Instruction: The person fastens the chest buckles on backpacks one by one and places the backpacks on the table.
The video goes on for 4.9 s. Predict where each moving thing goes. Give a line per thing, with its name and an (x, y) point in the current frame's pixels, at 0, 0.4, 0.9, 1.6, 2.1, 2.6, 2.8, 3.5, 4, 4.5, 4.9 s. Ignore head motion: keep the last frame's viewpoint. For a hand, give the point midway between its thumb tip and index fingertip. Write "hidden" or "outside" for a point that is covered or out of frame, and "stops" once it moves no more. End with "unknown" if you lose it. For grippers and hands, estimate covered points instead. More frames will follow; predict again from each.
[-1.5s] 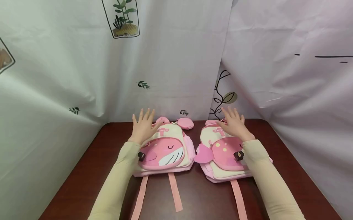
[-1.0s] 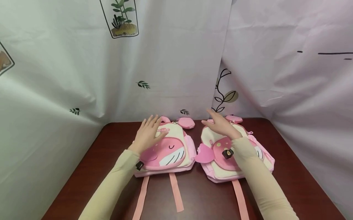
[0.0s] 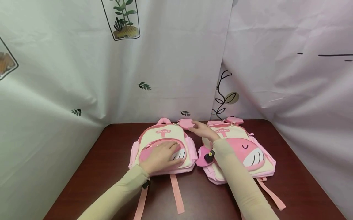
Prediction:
pink whale backpack: (163, 149) (163, 149) (163, 149) (164, 149) (165, 147) (169, 142) (169, 140) (169, 141) (169, 140) (170, 142) (170, 143)
left hand: (179, 155) (180, 164) (181, 166) (181, 165) (180, 160) (177, 152) (173, 147) (161, 139) (162, 139) (166, 141) (163, 137)
right hand: (188, 126) (185, 132) (184, 137) (184, 139) (185, 132) (188, 123) (188, 121) (184, 117) (181, 115) (176, 116) (181, 111)

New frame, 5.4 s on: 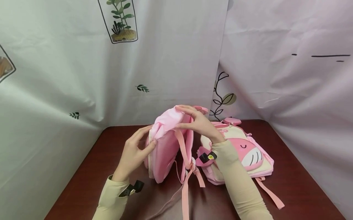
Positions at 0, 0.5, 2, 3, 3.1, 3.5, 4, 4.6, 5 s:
pink whale backpack: (168, 145) (164, 145) (162, 146) (162, 145) (162, 145) (161, 145) (158, 145) (154, 144) (153, 144)
left hand: (152, 135) (151, 129) (144, 136) (144, 136) (144, 136) (144, 136) (138, 134) (126, 133) (122, 134)
right hand: (174, 117) (167, 117) (174, 114) (181, 124) (181, 125) (181, 129) (175, 129) (172, 134) (172, 135)

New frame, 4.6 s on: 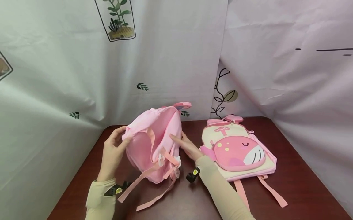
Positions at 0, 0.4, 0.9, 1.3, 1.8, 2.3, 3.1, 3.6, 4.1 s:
pink whale backpack: (154, 144) (153, 143) (160, 149) (161, 152) stops
left hand: (125, 133) (121, 134) (129, 146) (128, 164) (125, 168) (136, 162) (138, 169) (140, 166) (154, 153)
right hand: (173, 133) (173, 134) (174, 136) (172, 137) (173, 140) (176, 145) (176, 151) stops

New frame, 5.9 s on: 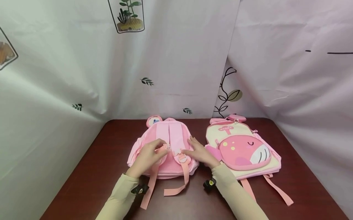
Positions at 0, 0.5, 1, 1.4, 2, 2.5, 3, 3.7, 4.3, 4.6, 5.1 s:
left hand: (165, 150) (157, 143) (158, 144) (158, 144) (158, 145) (158, 145) (158, 145) (159, 144) (162, 145) (162, 145) (164, 147)
right hand: (182, 146) (181, 146) (174, 152) (170, 156) (165, 156) (166, 154) (167, 143) (168, 142) (167, 144) (166, 145) (164, 148)

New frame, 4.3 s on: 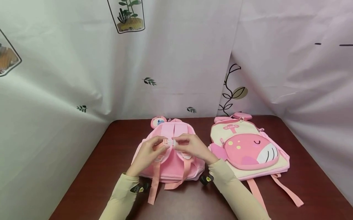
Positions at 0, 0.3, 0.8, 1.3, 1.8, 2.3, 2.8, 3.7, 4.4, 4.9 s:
left hand: (165, 145) (166, 145) (167, 148) (166, 148) (165, 146) (165, 145) (166, 145) (167, 145) (171, 158) (166, 161)
right hand: (170, 144) (170, 145) (168, 149) (167, 150) (170, 149) (171, 147) (171, 147) (171, 148) (175, 156) (175, 158)

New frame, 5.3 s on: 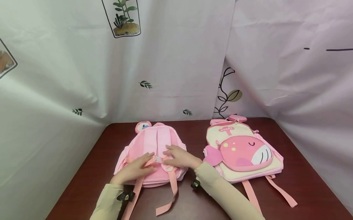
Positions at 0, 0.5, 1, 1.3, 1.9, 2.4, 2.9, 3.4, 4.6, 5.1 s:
pink whale backpack: (244, 151) (244, 151) (244, 151) (244, 151) (244, 151) (244, 151) (244, 151) (243, 151) (242, 145) (237, 143)
left hand: (151, 163) (149, 163) (160, 153) (177, 148) (220, 150) (251, 171) (252, 178) (250, 179) (242, 164) (244, 158)
right hand: (160, 160) (160, 155) (180, 139) (200, 130) (244, 126) (269, 135) (270, 145) (269, 150) (269, 133) (267, 124)

